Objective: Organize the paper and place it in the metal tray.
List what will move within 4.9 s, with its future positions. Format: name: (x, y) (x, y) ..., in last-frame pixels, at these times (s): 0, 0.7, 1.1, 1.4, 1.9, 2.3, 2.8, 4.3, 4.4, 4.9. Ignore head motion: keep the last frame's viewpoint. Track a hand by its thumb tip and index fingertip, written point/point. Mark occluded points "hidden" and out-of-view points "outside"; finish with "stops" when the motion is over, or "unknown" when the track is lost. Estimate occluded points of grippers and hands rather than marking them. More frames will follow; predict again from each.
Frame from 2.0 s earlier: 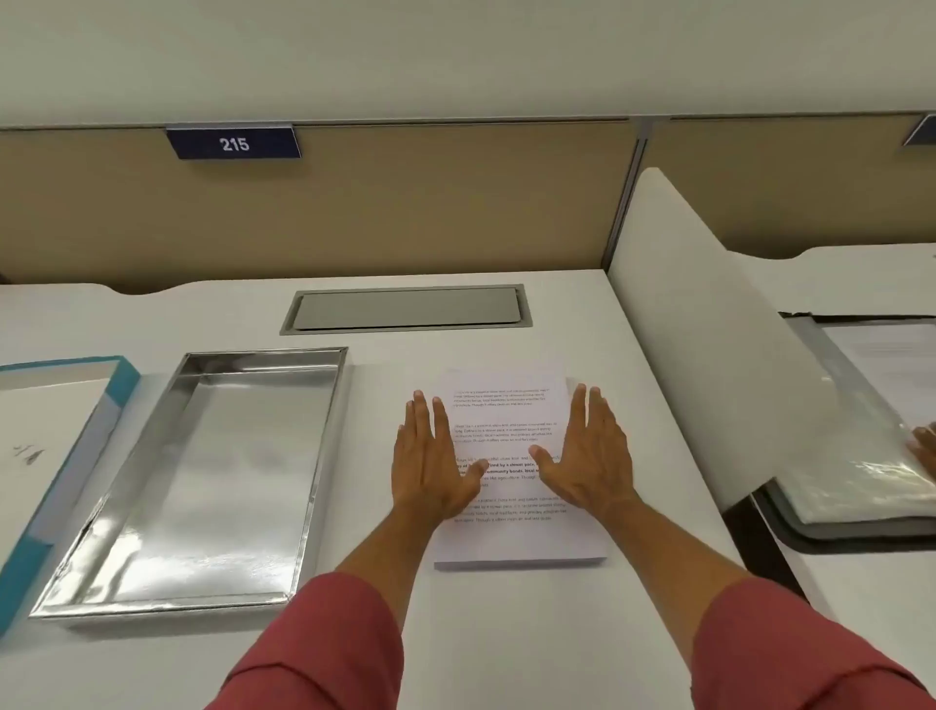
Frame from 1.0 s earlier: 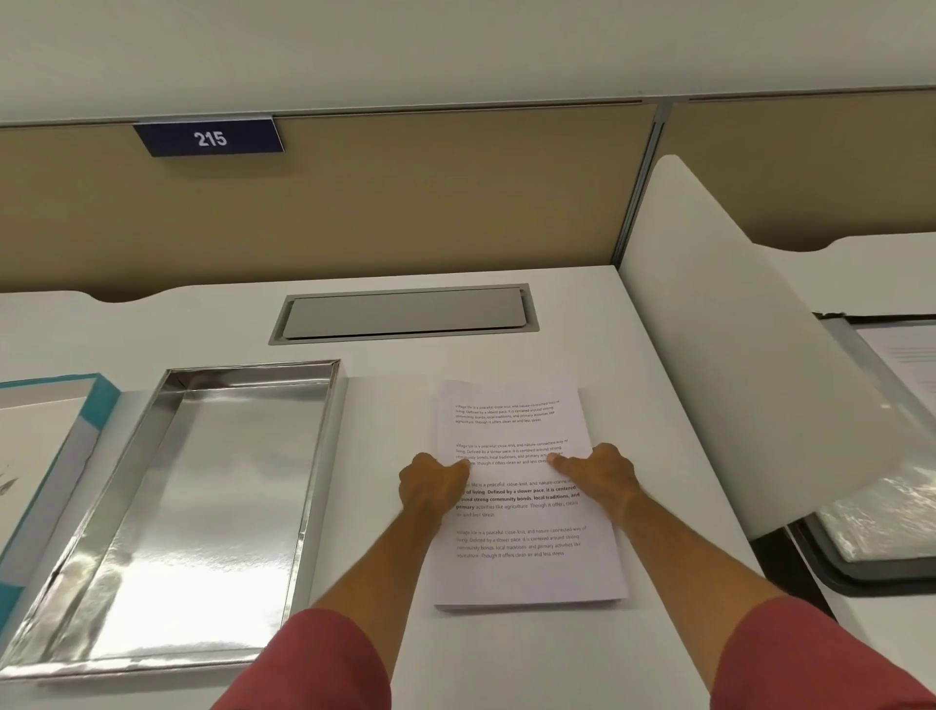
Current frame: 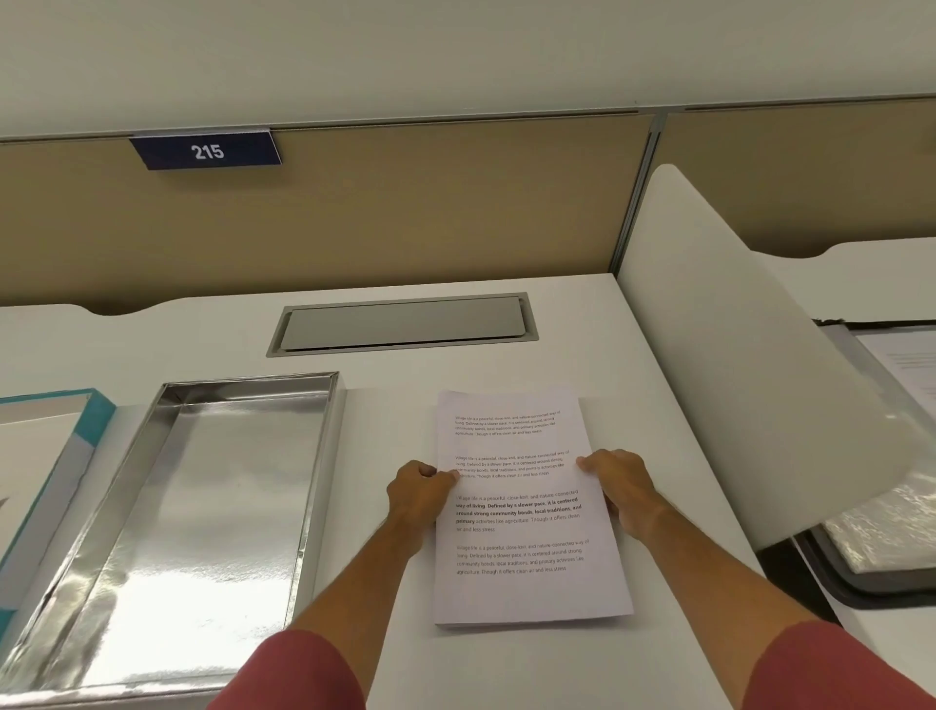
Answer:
stack of printed white paper: (521, 499) (523, 411) (527, 419) (528, 421) (529, 426) (501, 428) (300, 450) (201, 518) (202, 520) (187, 520)
left hand: (454, 473)/(439, 476) (440, 411)/(434, 405) (443, 406)/(430, 397) (441, 411)/(431, 399) (439, 421)/(431, 410) (393, 418)/(393, 407) (196, 422)/(198, 425) (160, 488)/(157, 485) (164, 494)/(163, 485) (164, 602)/(130, 507)
right hand: (579, 465)/(582, 472) (596, 404)/(597, 391) (599, 406)/(598, 384) (598, 412)/(598, 395) (603, 425)/(597, 406) (577, 401)/(570, 386) (394, 398)/(390, 392) (272, 483)/(275, 481) (269, 485)/(269, 486) (200, 577)/(268, 505)

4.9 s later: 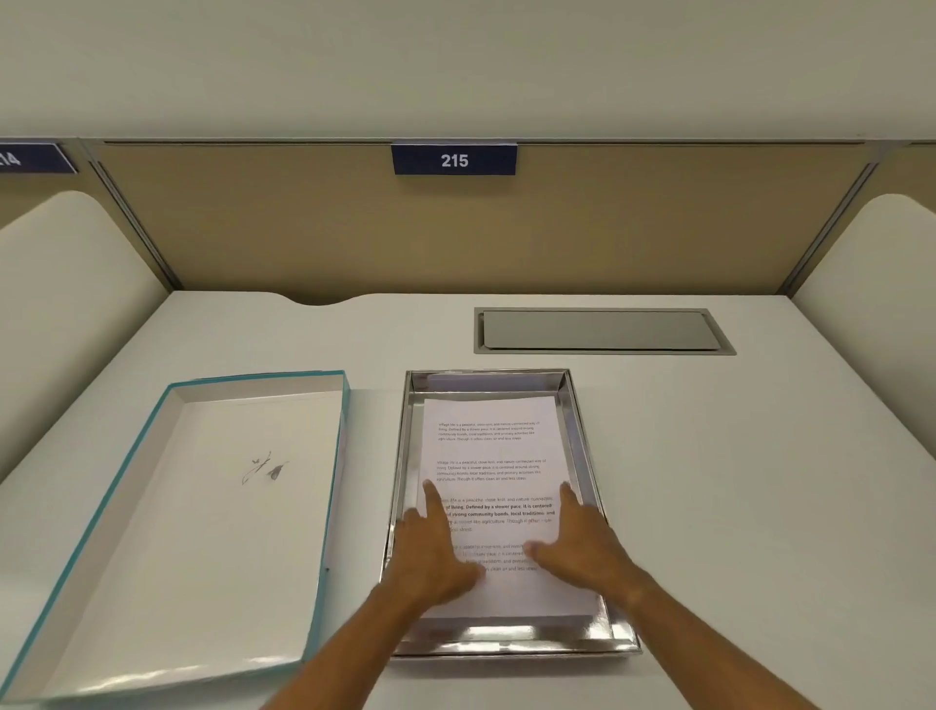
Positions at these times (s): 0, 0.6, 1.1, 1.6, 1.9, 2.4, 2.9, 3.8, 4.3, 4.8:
left hand: (489, 573)/(429, 482) (484, 619)/(424, 511) (443, 444)/(446, 468) (430, 422)/(452, 442) (424, 425)/(450, 440) (414, 425)/(451, 443) (410, 412)/(441, 438) (400, 477)/(416, 493) (416, 486)/(450, 505) (470, 534)/(418, 490)
right hand: (522, 552)/(555, 491) (546, 618)/(563, 506) (532, 481)/(542, 484) (509, 435)/(510, 417) (489, 426)/(495, 410) (502, 403)/(516, 393) (538, 406)/(526, 438) (585, 477)/(551, 504) (576, 482)/(546, 514) (523, 530)/(551, 487)

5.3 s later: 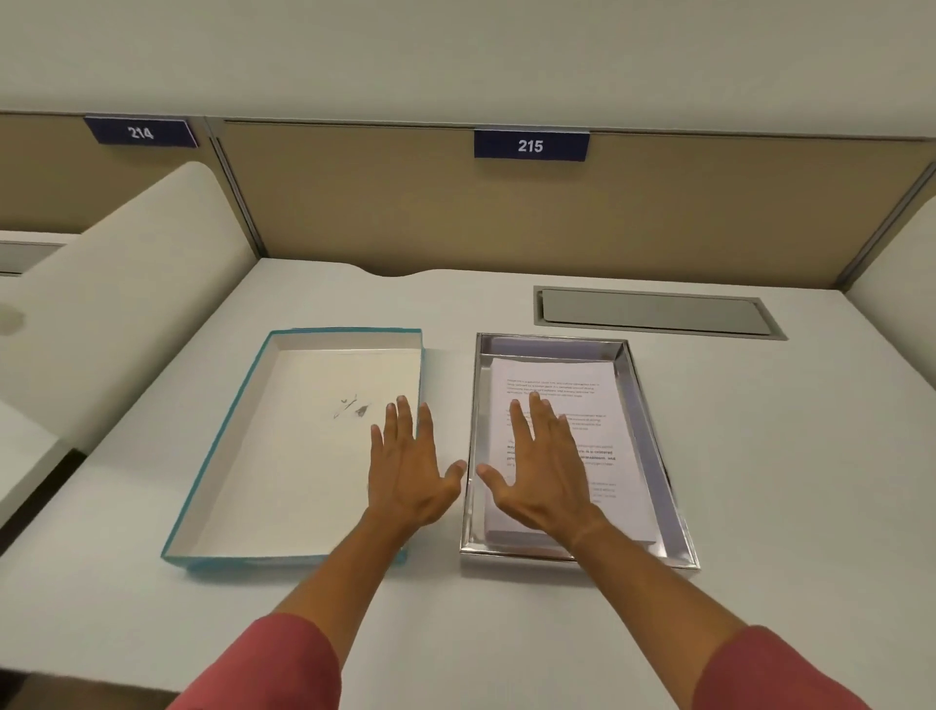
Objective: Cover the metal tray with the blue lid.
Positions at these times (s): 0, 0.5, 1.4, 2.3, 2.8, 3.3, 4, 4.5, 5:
blue box lid with white panel: (317, 435) (316, 438) (393, 347) (515, 368) (591, 421) (567, 428) (564, 440) stops
left hand: (463, 455)/(421, 399) (417, 451)/(410, 444) (322, 271)/(331, 268) (403, 345)/(413, 352) (496, 413)/(498, 405) (475, 423)/(479, 420) (482, 431)/(461, 411) (516, 431)/(494, 374) (517, 435)/(492, 378)
right hand: (477, 463)/(517, 396) (450, 456)/(498, 400) (487, 376)/(499, 380) (620, 379)/(622, 375) (689, 436)/(694, 429) (656, 433)/(667, 432) (644, 433)/(657, 420) (576, 416)/(599, 376) (577, 419)/(599, 379)

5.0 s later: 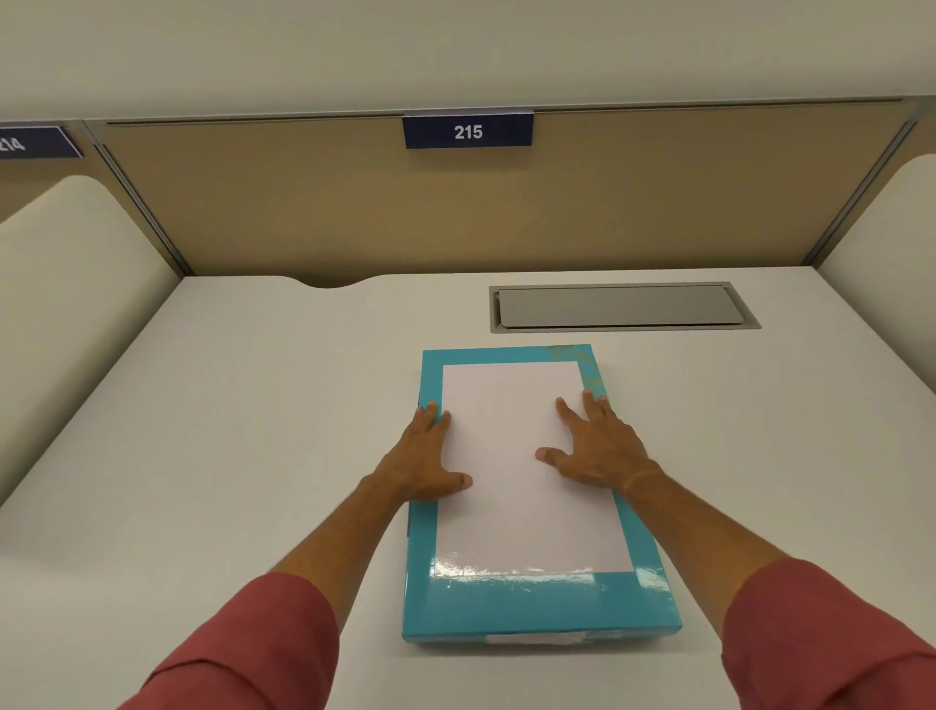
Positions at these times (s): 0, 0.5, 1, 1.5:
left hand: (471, 474)/(441, 406) (476, 638)/(463, 485) (469, 631)/(456, 488) (472, 630)/(456, 493)
right hand: (537, 448)/(561, 396) (549, 615)/(558, 478) (544, 640)/(545, 495) (541, 636)/(548, 497)

